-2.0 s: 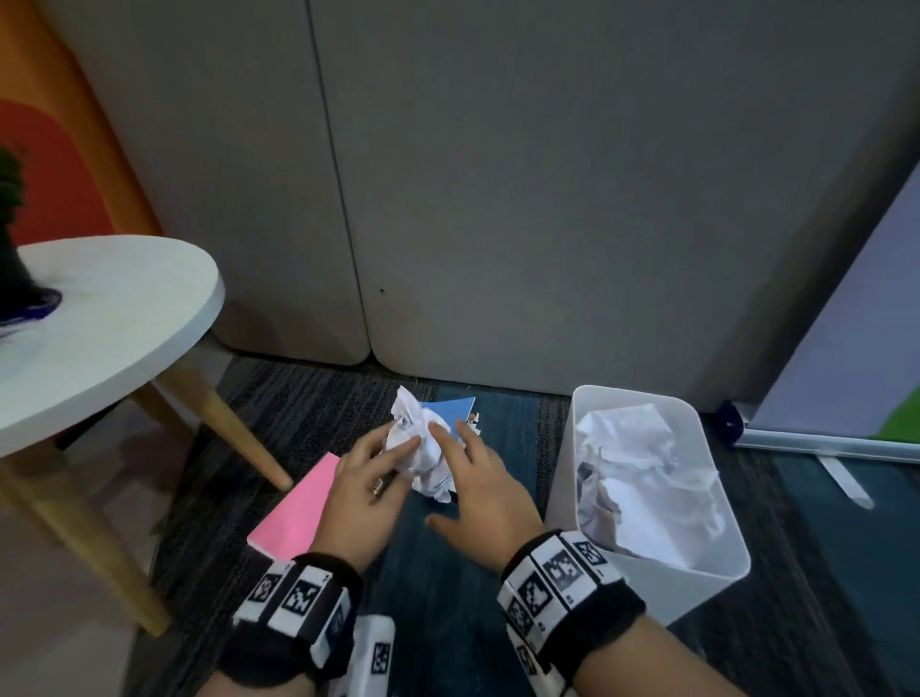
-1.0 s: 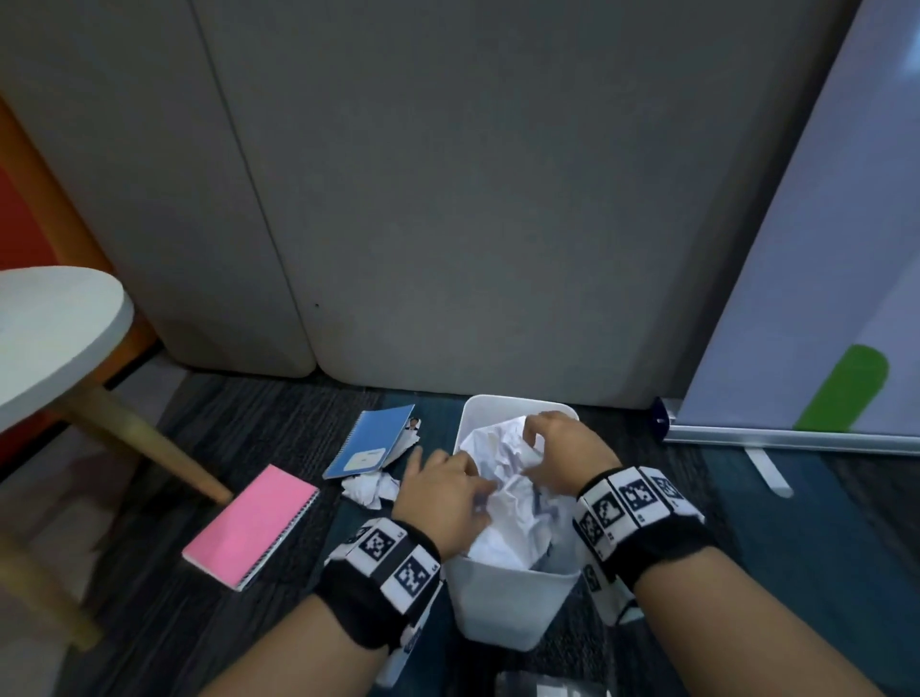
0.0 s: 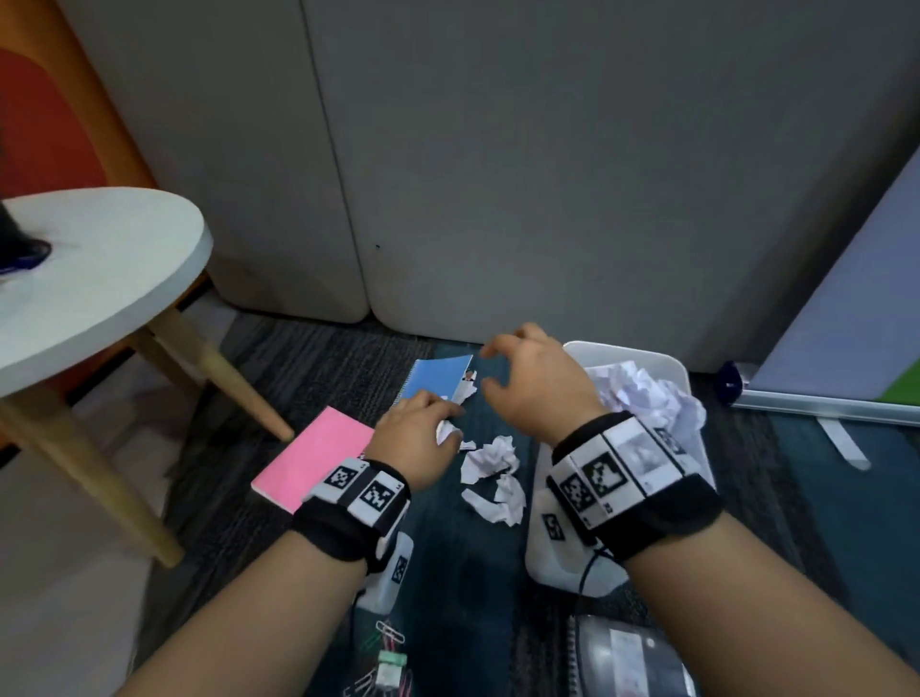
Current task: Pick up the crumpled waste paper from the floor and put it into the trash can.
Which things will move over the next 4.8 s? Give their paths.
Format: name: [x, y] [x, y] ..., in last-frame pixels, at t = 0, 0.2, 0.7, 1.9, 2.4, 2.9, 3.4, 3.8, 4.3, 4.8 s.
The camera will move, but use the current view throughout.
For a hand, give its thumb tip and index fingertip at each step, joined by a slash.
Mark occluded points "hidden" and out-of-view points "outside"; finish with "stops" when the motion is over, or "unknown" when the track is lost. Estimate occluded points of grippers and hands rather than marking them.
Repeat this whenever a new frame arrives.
crumpled white paper: [499, 502] [499, 502] hidden [463, 365] [640, 382] [642, 398] [621, 411] [594, 386] hidden hidden
left hand: [459, 428]/[463, 406] [435, 455]/[440, 436] [397, 522]/[403, 504] [477, 389]/[464, 368] [613, 394]/[620, 349] [635, 456]/[607, 393] [606, 466]/[602, 413] [519, 380]/[524, 343] [287, 207]/[334, 184] [376, 268]/[395, 259]
right hand: [487, 375]/[482, 352] [456, 412]/[450, 389] [471, 513]/[474, 497] [505, 365]/[489, 343] [659, 418]/[642, 376] [634, 483]/[606, 383] [629, 486]/[594, 417] [585, 396]/[576, 340] [405, 164]/[406, 173] [434, 267]/[430, 270]

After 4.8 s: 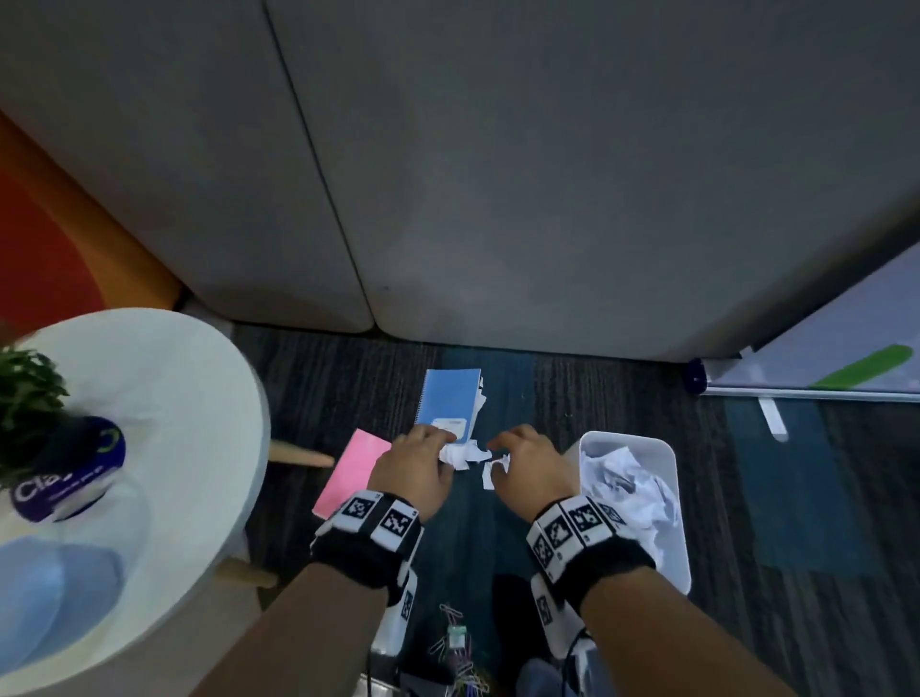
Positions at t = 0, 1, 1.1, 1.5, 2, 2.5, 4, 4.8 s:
crumpled white paper: [494, 470] [491, 484] [491, 485] [475, 450] [585, 481] [632, 505] hidden hidden
crumpled white paper: [463, 454] [463, 454] [463, 454] [463, 454] [463, 454] [463, 454] [463, 454] [444, 474]
left hand: [449, 461]/[456, 432] [454, 476]/[454, 455] [455, 474]/[455, 451] [483, 475]/[474, 423] [585, 499]/[603, 463] [619, 515]/[628, 487] [470, 462]/[473, 448] [443, 449]/[438, 429]

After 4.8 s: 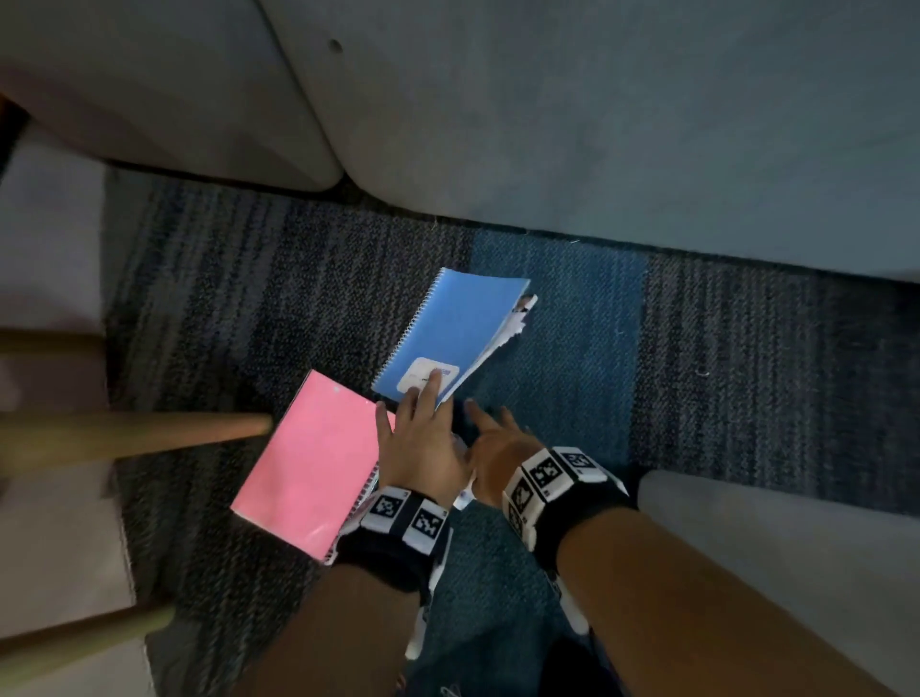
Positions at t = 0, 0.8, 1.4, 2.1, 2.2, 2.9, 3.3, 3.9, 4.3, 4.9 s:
crumpled white paper: [463, 481] [465, 461] outside outside outside outside stops
blue spiral notebook: [450, 335] [441, 354] stops
left hand: [463, 432]/[455, 389] [475, 472]/[472, 462] outside outside outside unknown
right hand: [471, 472]/[450, 436] [513, 537]/[482, 537] outside outside outside unknown

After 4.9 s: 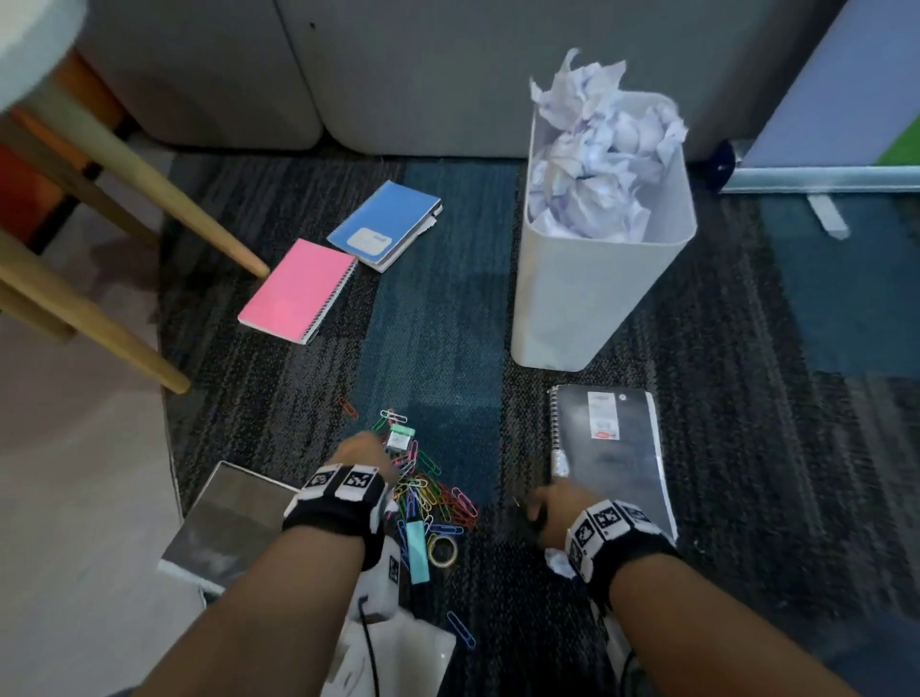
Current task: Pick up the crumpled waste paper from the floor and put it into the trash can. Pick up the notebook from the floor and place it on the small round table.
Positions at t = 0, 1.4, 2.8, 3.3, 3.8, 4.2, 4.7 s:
crumpled white paper: [559, 560] [610, 162] [606, 202] [643, 184] stops
crumpled white paper: hidden [513, 171] [575, 204] [545, 190] stops
glossy black spiral notebook with white sticker: [611, 460] [611, 460] [611, 460] [611, 460] [611, 460] [600, 461] [573, 460]
left hand: [383, 458]/[375, 456] [479, 174]/[509, 152] [547, 220]/[564, 220] [530, 234]/[512, 206] [543, 419]/[530, 405] [562, 472]/[546, 465] [529, 458]/[515, 456]
right hand: [548, 535]/[531, 516] [643, 155]/[622, 132] [626, 216]/[612, 222] [569, 192]/[566, 184] [606, 416]/[603, 403] [638, 486]/[668, 453] [603, 476]/[634, 469]

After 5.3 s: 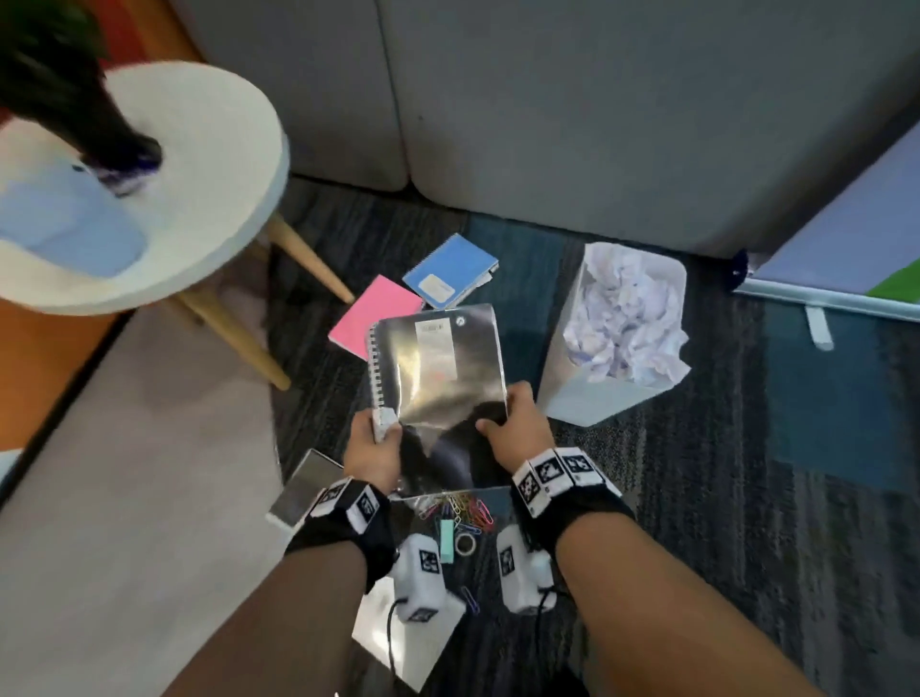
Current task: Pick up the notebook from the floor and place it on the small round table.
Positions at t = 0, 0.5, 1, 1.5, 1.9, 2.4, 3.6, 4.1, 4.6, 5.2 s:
glossy black spiral notebook with white sticker: [440, 400] [36, 230] [71, 115] [146, 155] [165, 173] [158, 166] hidden hidden [163, 206] [163, 206]
white notebook with barcode: [403, 595] [403, 595] [403, 595] [403, 595] [403, 595] [403, 595] [396, 620] [362, 562] [306, 397] [226, 165]
left hand: [394, 427]/[387, 417] [100, 340]/[94, 340] [132, 267]/[146, 260] [183, 290]/[157, 270] [180, 287]/[142, 258] [165, 291]/[126, 269] [370, 619]/[344, 633] [303, 549]/[286, 544] [203, 345]/[202, 348] [160, 223]/[164, 232]
right hand: [482, 420]/[501, 401] [228, 267]/[237, 255] [231, 172]/[224, 155] [248, 180]/[258, 177] [249, 179]/[268, 175] [245, 180]/[266, 168] [389, 578]/[400, 552] [381, 523]/[392, 496] [339, 370]/[357, 371] [254, 144]/[263, 140]

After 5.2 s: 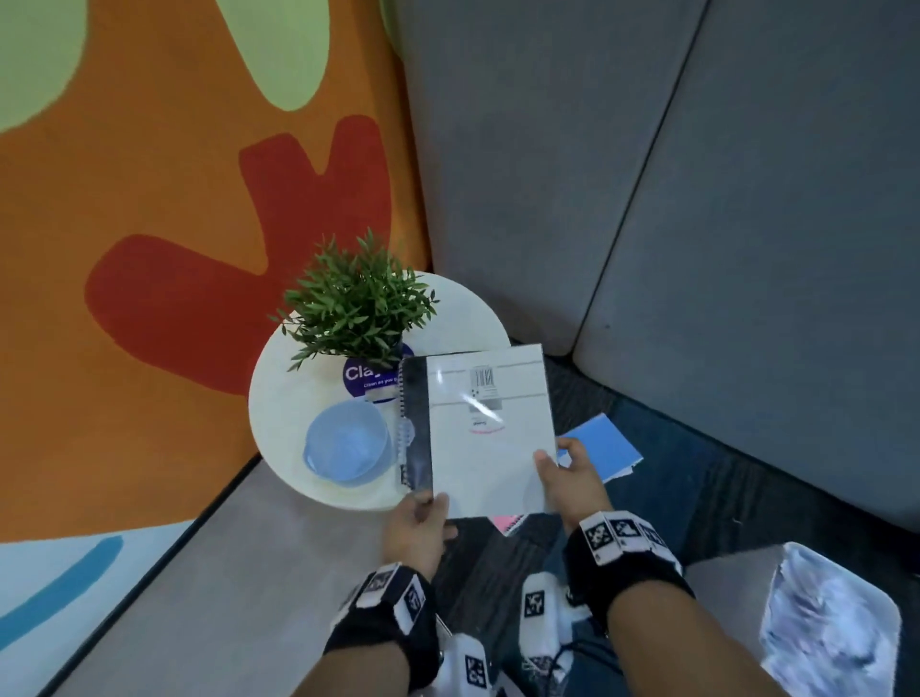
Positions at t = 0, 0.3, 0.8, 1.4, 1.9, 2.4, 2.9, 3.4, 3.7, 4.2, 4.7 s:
white notebook with barcode: [490, 431] [454, 413] [447, 420] [460, 450] stops
dark plastic-wrapped notebook with thin label: [441, 677] [441, 677] [441, 677] [441, 677] [441, 677] [436, 659] [449, 613] [492, 532] [507, 471] [457, 405] [440, 401]
left hand: [442, 492]/[439, 495] [420, 474]/[416, 481] [412, 475]/[395, 485] [431, 577]/[425, 594] [417, 686]/[392, 688] [410, 668]/[398, 674] [419, 600]/[418, 596] [480, 558]/[469, 544] [479, 483]/[458, 473] [481, 515]/[462, 464] [453, 498]/[456, 481]
right hand: [536, 454]/[542, 450] [502, 424]/[507, 424] [489, 431]/[503, 431] [491, 569]/[494, 560] [476, 658]/[476, 646] [466, 640]/[468, 636] [468, 612]/[481, 594] [509, 547]/[504, 536] [535, 495]/[530, 485] [492, 416]/[493, 429] [486, 419]/[489, 409]

